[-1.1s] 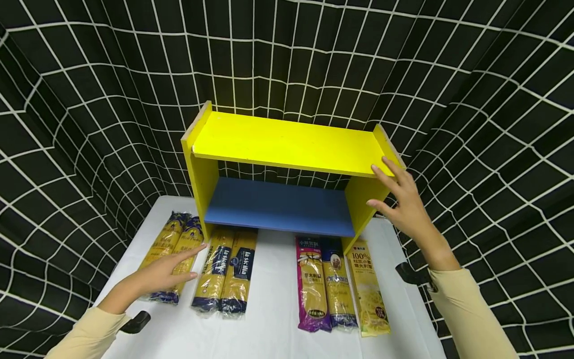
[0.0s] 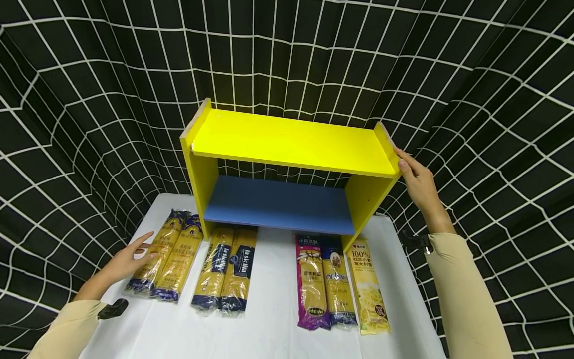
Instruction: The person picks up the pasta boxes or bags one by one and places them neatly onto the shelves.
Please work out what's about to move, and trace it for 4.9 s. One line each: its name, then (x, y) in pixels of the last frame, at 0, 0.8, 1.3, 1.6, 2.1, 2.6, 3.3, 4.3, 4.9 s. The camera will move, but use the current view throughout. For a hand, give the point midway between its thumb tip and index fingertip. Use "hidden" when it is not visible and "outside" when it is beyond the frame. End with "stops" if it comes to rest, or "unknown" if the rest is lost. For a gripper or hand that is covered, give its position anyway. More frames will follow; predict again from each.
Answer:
yellow spaghetti bag with blue ends: (158, 250) (159, 249) (159, 248) (159, 247) (159, 238) (156, 217) (153, 179) (169, 122) (205, 123)
left hand: (160, 244) (163, 253) (165, 248) (165, 248) (162, 237) (160, 214) (152, 177) (168, 118) (208, 115)

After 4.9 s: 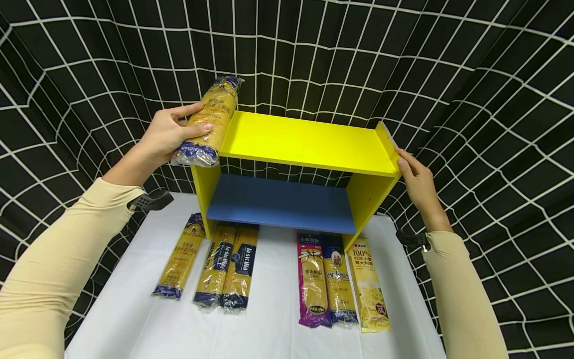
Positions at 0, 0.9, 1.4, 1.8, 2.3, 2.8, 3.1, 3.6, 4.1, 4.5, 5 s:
yellow spaghetti bag with blue ends: (211, 121) (220, 138) (222, 140) (220, 142) (220, 143) (220, 143) (220, 143) (220, 143) (218, 139) (216, 136) (214, 135)
left hand: (212, 114) (223, 129) (227, 132) (228, 136) (223, 137) (217, 149) (217, 158) (217, 157) (214, 153) (211, 150) (209, 148)

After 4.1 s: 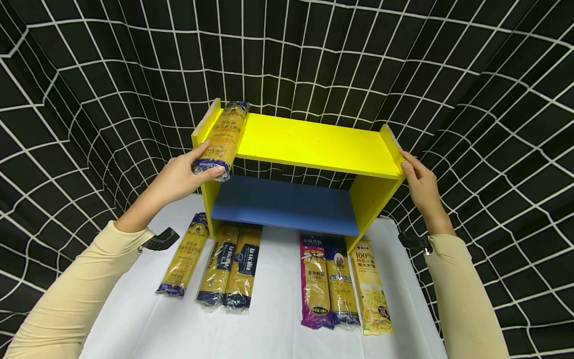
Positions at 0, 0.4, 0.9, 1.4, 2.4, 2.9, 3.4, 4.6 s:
left hand: (221, 153) (218, 150) (216, 148) (217, 149) (185, 194) (191, 232) (193, 251) (199, 251)

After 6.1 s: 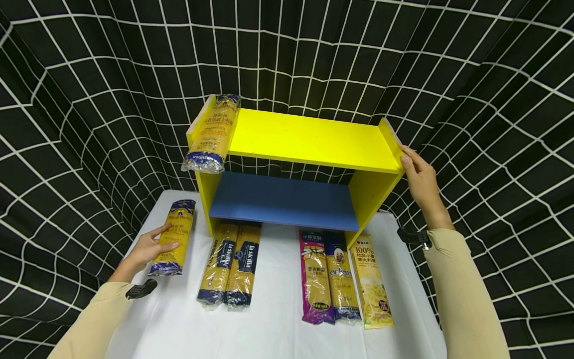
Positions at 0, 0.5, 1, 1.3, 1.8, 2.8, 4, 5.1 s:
yellow spaghetti bag with blue ends: (174, 237) (161, 202) (153, 161) (153, 140) (173, 117) (259, 119) (273, 139) (271, 142)
left hand: (180, 233) (166, 196) (158, 152) (160, 130) (181, 102) (268, 104) (285, 131) (280, 135)

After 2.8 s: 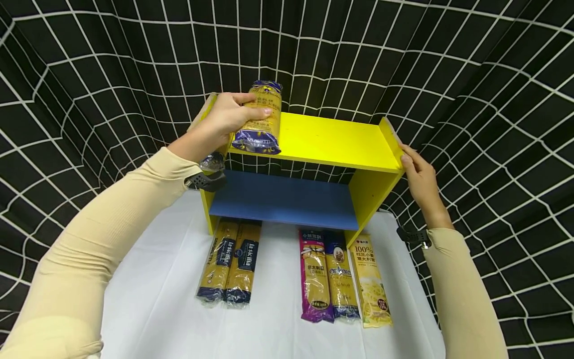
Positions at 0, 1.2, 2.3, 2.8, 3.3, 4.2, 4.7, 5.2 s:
yellow spaghetti bag with blue ends: (260, 118) (273, 138) stops
left hand: (269, 102) (286, 129) (281, 133) (280, 102) (253, 111) (222, 243) (227, 253) (231, 250)

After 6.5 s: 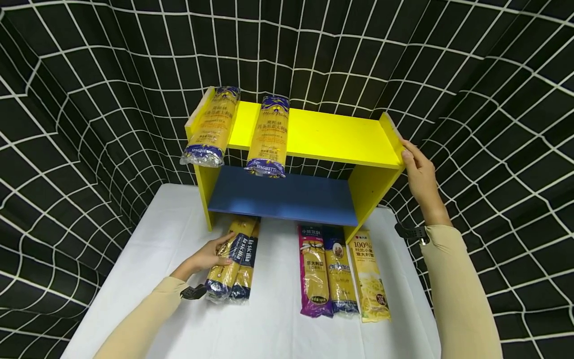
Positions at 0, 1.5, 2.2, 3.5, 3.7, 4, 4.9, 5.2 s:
La Sicilia spaghetti bag with navy label: (230, 259) (314, 256) (338, 206) (342, 135) (340, 141) (339, 141) (332, 145) (332, 145)
left hand: (239, 247) (322, 242) (348, 181) (353, 119) (351, 125) (350, 132) (338, 134) (337, 134)

